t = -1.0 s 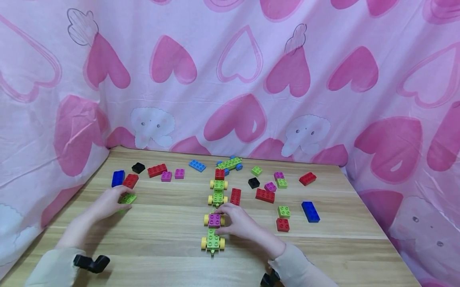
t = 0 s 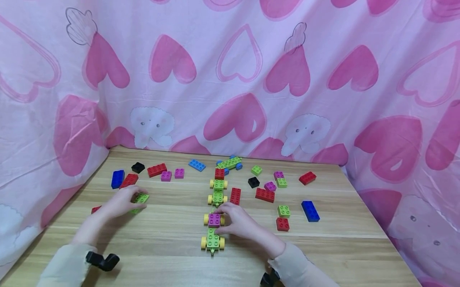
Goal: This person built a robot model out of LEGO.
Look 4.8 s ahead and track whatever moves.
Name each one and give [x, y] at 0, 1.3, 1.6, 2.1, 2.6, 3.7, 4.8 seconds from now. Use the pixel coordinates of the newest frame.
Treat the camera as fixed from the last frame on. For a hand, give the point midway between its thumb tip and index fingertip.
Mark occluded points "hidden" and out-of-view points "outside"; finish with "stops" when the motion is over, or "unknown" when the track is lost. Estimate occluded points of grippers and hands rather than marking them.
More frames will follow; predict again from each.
lime green 2x4 brick: [140, 201] [147, 204] [157, 203] [180, 201] [199, 207] [212, 220] [214, 221]
left hand: [146, 202] [147, 206] [158, 204] [181, 203] [201, 209] [215, 221] [216, 223]

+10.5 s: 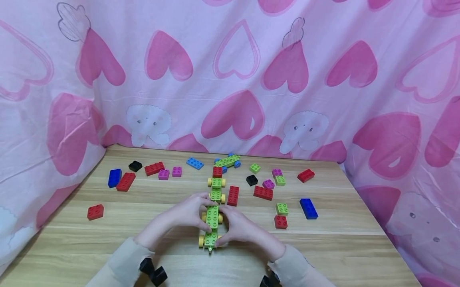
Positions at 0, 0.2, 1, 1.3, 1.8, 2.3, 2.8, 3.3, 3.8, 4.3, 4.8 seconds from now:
red 2x2 brick: [280, 222] [280, 222] [280, 222] [280, 222] [280, 222] [280, 222] [280, 222] [281, 221] [274, 225] [269, 224] [258, 216]
right hand: [213, 226] [213, 226] [214, 227] [214, 226] [223, 223] [253, 215] [273, 222] [279, 224] [272, 228] [267, 228] [257, 219]

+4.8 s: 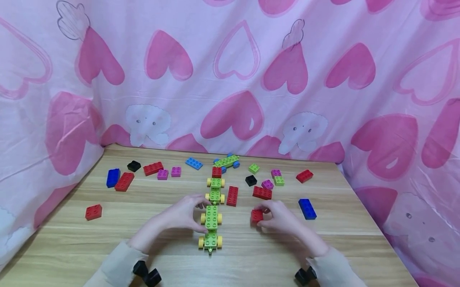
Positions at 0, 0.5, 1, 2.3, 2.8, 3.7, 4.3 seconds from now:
red 2x2 brick: [257, 216] [235, 205] [221, 204] [212, 208] stops
right hand: [256, 219] [234, 207] [217, 206] [210, 207] stops

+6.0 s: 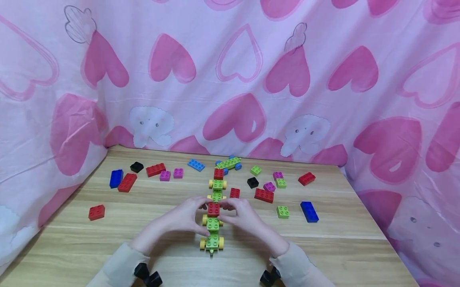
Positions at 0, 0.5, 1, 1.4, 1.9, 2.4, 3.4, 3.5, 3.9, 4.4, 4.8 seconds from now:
lime green 2x4 brick: [213, 222] [212, 223] [205, 220] [197, 210] [187, 195] [190, 189] [195, 184] stops
green yellow-wheeled car base with magenta brick: [212, 235] [212, 237] [204, 234] [195, 223] [187, 207] [189, 200] [194, 195] stops
red 2x2 brick: [213, 210] [213, 210] [206, 208] [197, 199] [188, 184] [190, 179] [196, 174] stops
left hand: [213, 218] [213, 221] [206, 216] [195, 208] [186, 192] [188, 185] [194, 179] [194, 179] [193, 179] [190, 171] [188, 161]
right hand: [217, 211] [216, 212] [211, 209] [206, 206] [206, 209] [208, 212] [213, 217] [213, 218] [213, 218] [215, 225] [215, 227]

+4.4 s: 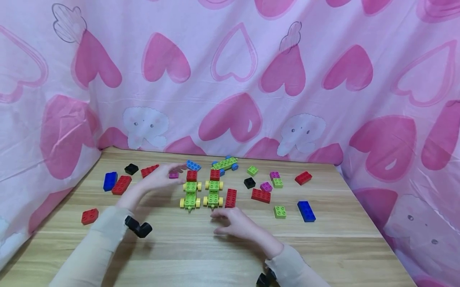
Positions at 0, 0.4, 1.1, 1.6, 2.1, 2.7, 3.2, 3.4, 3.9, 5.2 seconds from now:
light blue 2x4 brick: [193, 166] [193, 166] [193, 166] [193, 166] [193, 166] [192, 167] [192, 162] [192, 158] [189, 154] [221, 213]
left hand: [186, 173] [183, 162] [185, 163] [188, 164] [191, 164] [189, 166] [189, 161] [190, 159] [186, 156] [219, 217]
right hand: [211, 227] [212, 229] [212, 230] [213, 229] [213, 229] [213, 229] [213, 229] [213, 230] [213, 229] [227, 214]

